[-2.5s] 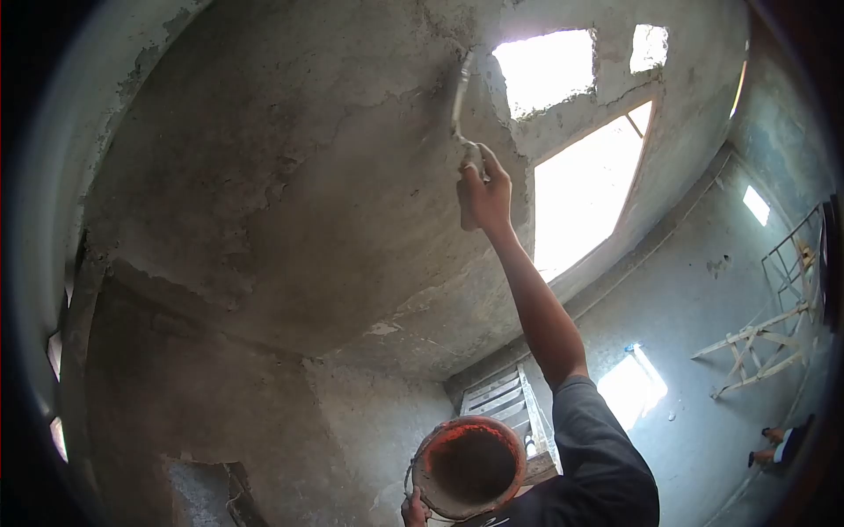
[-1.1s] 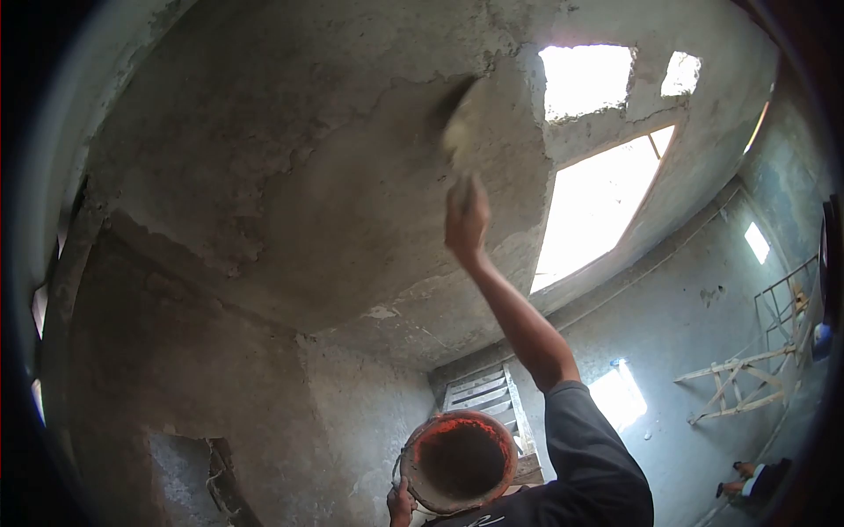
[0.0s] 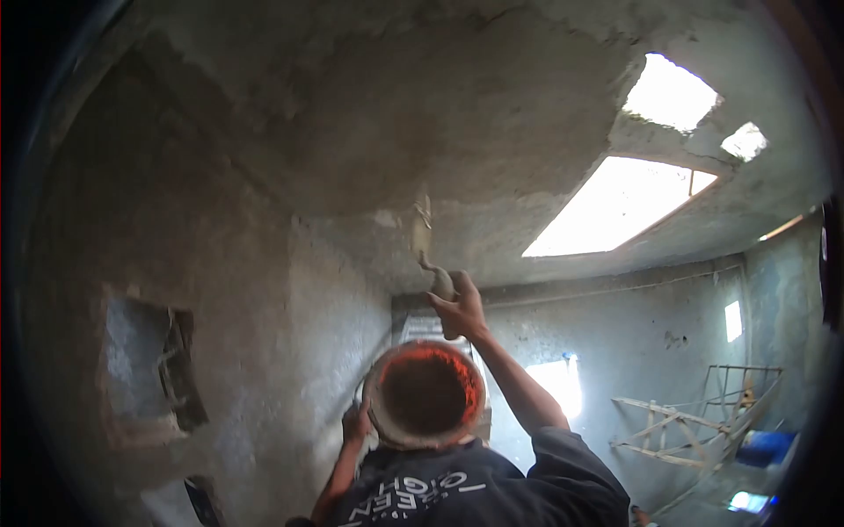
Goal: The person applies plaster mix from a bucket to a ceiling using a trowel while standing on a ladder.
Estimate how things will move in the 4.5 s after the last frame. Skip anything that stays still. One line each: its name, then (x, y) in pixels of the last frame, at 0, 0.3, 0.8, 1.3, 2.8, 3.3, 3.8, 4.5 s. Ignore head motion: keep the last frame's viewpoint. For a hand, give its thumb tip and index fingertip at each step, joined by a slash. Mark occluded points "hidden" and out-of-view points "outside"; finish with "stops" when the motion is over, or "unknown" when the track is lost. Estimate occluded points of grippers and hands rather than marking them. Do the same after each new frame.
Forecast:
orange plaster bucket: (425, 397) (426, 397) (440, 402) (443, 409) (432, 402) (419, 404) (409, 406) (394, 406)
pointed metal trowel: (423, 248) (449, 396) (480, 406) (483, 411) (451, 406) (454, 402) (376, 225) (277, 92)
left hand: (367, 398)/(364, 415) (377, 405)/(365, 412) (400, 387)/(396, 389) (413, 390)/(406, 388) (377, 385)/(381, 388) (356, 401)/(367, 413) stops
right hand: (430, 293)/(444, 275) (483, 418)/(483, 398) (503, 418)/(505, 410) (501, 419)/(504, 416) (481, 434)/(482, 419) (479, 426)/(478, 409) (399, 260)/(404, 244) (301, 114)/(316, 115)

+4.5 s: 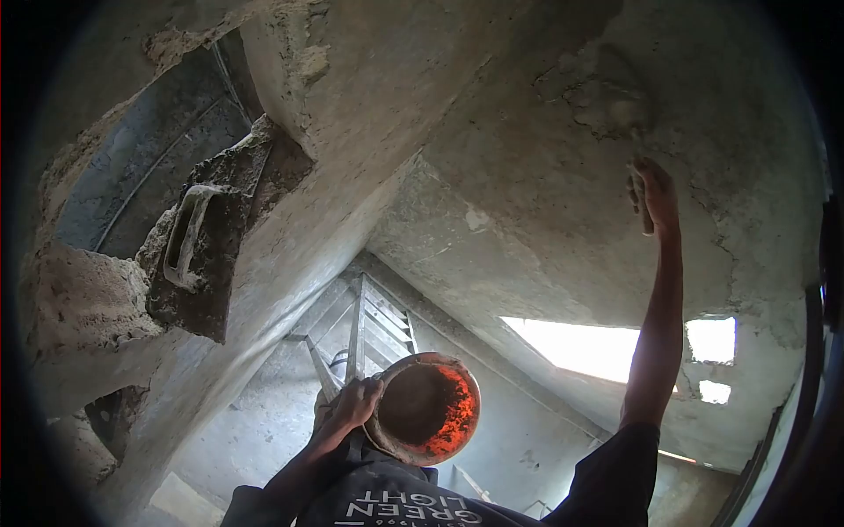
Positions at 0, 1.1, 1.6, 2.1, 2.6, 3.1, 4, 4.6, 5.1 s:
pointed metal trowel: (629, 119) (544, 141) (516, 156) (557, 151) (524, 158) (560, 155) (575, 125) (559, 125) (568, 121)
right hand: (631, 164)/(623, 168) (533, 182)/(546, 174) (509, 197)/(523, 187) (536, 193)/(552, 186) (517, 199)/(530, 193) (554, 190)/(565, 187) (583, 171)/(590, 171) (567, 166)/(576, 164) (581, 154)/(583, 172)

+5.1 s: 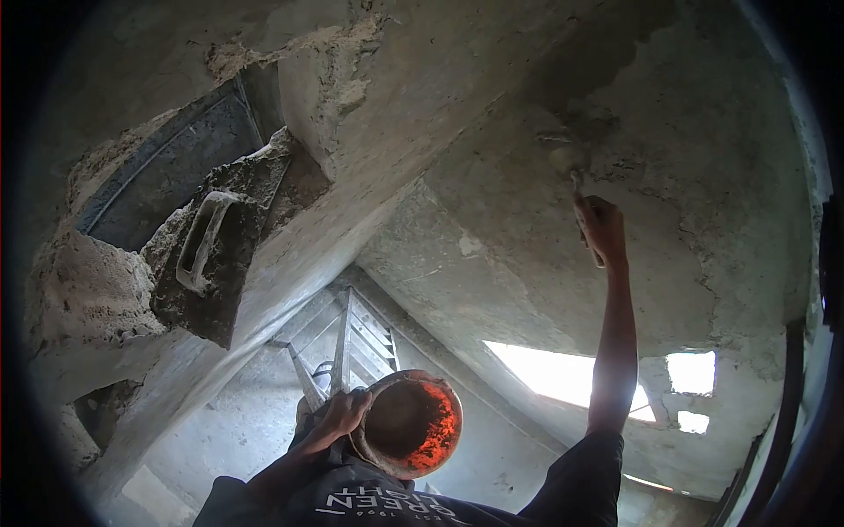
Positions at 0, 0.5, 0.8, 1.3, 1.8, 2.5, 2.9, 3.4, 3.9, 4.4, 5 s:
orange plaster bucket: (406, 424) (406, 424) (407, 424) (407, 424) (408, 423) (408, 423) (408, 423) (408, 423) (409, 424) (409, 424) (423, 433)
pointed metal trowel: (570, 163) (624, 188) (582, 167) (582, 193) (584, 164) (574, 150) (601, 200) (602, 187) (596, 150) (564, 326) (430, 454)
left hand: (369, 396)/(364, 399) (369, 394)/(366, 397) (368, 395)/(364, 400) (369, 394)/(366, 400) (370, 393)/(365, 398) (370, 394)/(368, 397) (370, 394)/(366, 400) (371, 394)/(368, 397) (371, 392)/(366, 397) (370, 392)/(366, 397) (394, 403)/(380, 397)
right hand: (579, 195)/(579, 212) (627, 223)/(627, 244) (589, 203)/(589, 219) (592, 223)/(597, 239) (598, 198)/(604, 218) (588, 178)/(596, 199) (615, 220)/(629, 242) (614, 196)/(632, 214) (616, 174)/(635, 197) (572, 366)/(579, 362) (439, 485)/(442, 480)

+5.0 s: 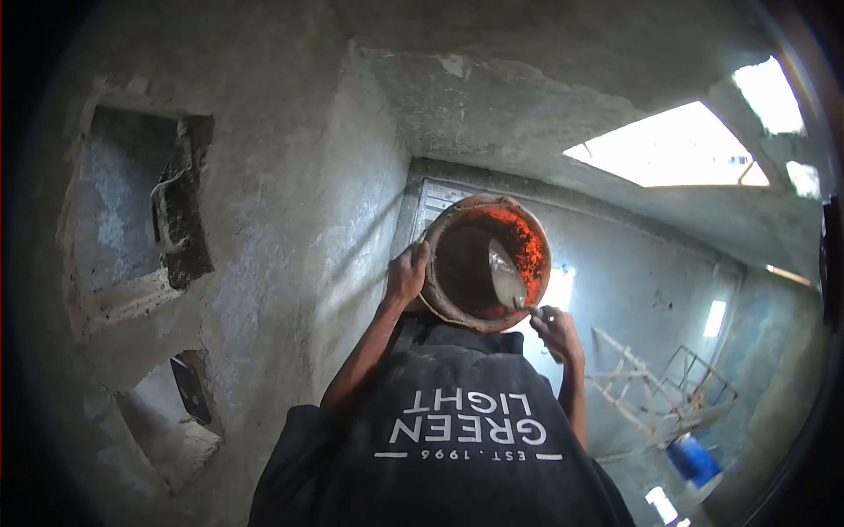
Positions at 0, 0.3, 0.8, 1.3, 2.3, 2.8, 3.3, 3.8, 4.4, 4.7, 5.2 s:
orange plaster bucket: (484, 263) (504, 272) (521, 282) (528, 287) (521, 283) (475, 265) (468, 267) (464, 263) (458, 257) stops
pointed metal trowel: (510, 287) (525, 291) (538, 291) (525, 303) (498, 292) (518, 287) (506, 112) outside outside outside outside
left hand: (427, 244)/(422, 247) (459, 243)/(446, 249) (490, 254)/(474, 253) (501, 263)/(478, 256) (481, 256)/(468, 267) (407, 257)/(403, 276) (402, 268)/(408, 288) (409, 265)/(412, 275) (404, 259)/(411, 278) (407, 261)/(408, 274) (406, 261)/(406, 272)
right hand: (533, 323)/(539, 316) (544, 315)/(551, 299) (556, 301)/(559, 302) (537, 314)/(537, 302) (523, 315)/(522, 303) (542, 317)/(544, 299) (527, 155)/(535, 144) outside outside outside outside

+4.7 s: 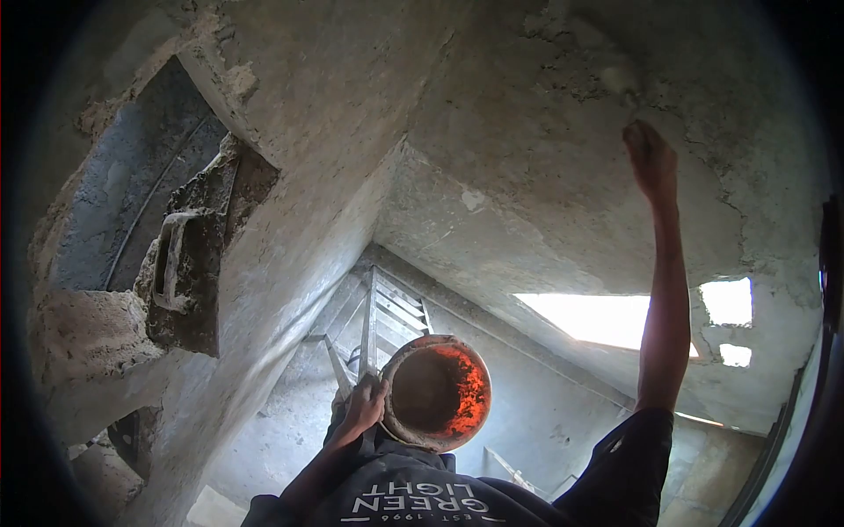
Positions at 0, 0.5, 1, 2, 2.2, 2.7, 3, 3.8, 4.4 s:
pointed metal trowel: (620, 83) (613, 105) (559, 107) (630, 105) (590, 129) (656, 123) (581, 125) (590, 98) (632, 124)
right hand: (626, 135)/(630, 125) (623, 153)/(627, 147) (572, 150)/(582, 139) (635, 161)/(642, 149) (607, 173)/(611, 167) (660, 171)/(658, 171) (595, 167)/(603, 159) (603, 143)/(610, 137) (646, 168)/(648, 162)

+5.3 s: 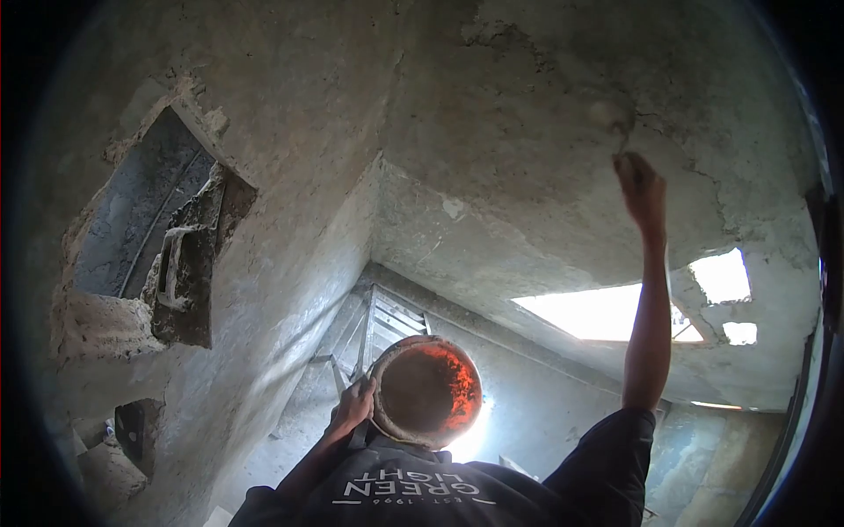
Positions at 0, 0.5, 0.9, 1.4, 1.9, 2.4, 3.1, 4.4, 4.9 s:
orange plaster bucket: (425, 393) (427, 395) (450, 413) (462, 423) (463, 423) (460, 417) (422, 399) (417, 391) (417, 390)
pointed metal trowel: (615, 119) (467, 404) (470, 419) (472, 428) (460, 434) (447, 425) (461, 370) (496, 72) (573, 9)
left hand: (373, 380)/(373, 393) (376, 380)/(374, 393) (418, 393)/(408, 388) (442, 403)/(432, 393) (442, 405)/(428, 396) (427, 396)/(417, 402) (364, 385)/(362, 402) (370, 385)/(369, 391) (371, 385)/(368, 391)
right hand: (616, 164)/(620, 162) (493, 425)/(495, 416) (483, 432)/(487, 426) (481, 438)/(484, 431) (467, 445)/(467, 435) (467, 452)/(467, 437) (478, 393)/(486, 381) (520, 114)/(529, 115) (575, 52)/(577, 65)

